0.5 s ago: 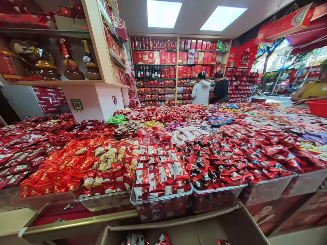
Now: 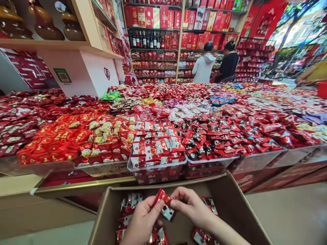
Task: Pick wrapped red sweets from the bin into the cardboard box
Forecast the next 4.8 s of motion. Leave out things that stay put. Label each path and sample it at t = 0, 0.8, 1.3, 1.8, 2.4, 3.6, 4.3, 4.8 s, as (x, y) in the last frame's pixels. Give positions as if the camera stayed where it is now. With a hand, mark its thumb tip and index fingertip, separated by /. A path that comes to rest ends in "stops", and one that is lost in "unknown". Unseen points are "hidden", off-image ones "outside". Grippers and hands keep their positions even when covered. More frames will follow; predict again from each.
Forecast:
red and white wrapped sweet: (165, 205) (161, 205) (163, 171) (164, 143) (165, 143) (171, 142) stops
right hand: (170, 203)/(172, 204) (171, 214)/(174, 218) unknown

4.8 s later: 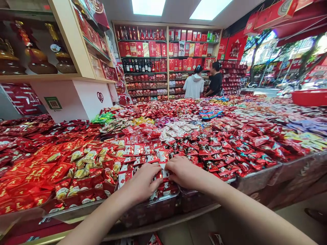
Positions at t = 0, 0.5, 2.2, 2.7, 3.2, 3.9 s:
red and white wrapped sweet: (161, 172) (153, 175) stops
left hand: (164, 179)/(165, 176) (158, 163)/(158, 165) (159, 148)/(156, 148) (168, 183)/(177, 175) outside (149, 244)/(157, 231)

